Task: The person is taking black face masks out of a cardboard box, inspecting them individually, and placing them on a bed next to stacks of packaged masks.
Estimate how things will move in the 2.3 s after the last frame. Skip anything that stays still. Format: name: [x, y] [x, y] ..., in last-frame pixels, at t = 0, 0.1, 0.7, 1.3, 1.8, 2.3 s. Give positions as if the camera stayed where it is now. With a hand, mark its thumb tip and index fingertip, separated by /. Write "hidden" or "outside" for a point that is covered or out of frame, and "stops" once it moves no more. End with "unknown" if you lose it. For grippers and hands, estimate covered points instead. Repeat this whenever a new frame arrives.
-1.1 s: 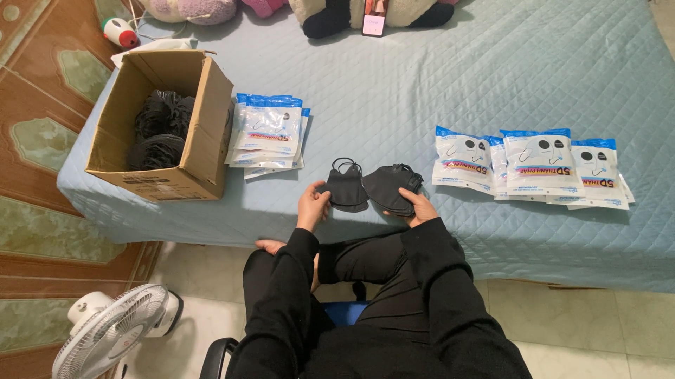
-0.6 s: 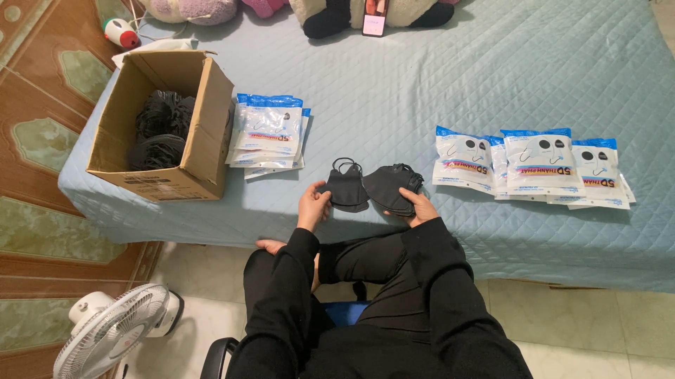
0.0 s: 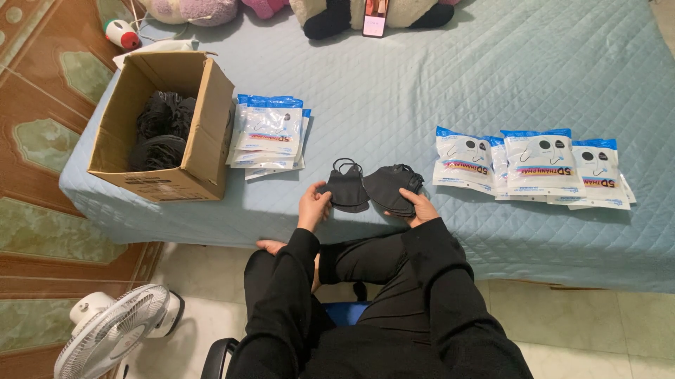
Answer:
single black face mask: hidden hidden [376, 192] [375, 192] [349, 172] [345, 189]
left hand: [329, 194]/[325, 185] [330, 194]/[324, 184] [363, 191]/[352, 176] [360, 193]/[355, 189] [329, 178]/[327, 174] [326, 189]/[325, 184]

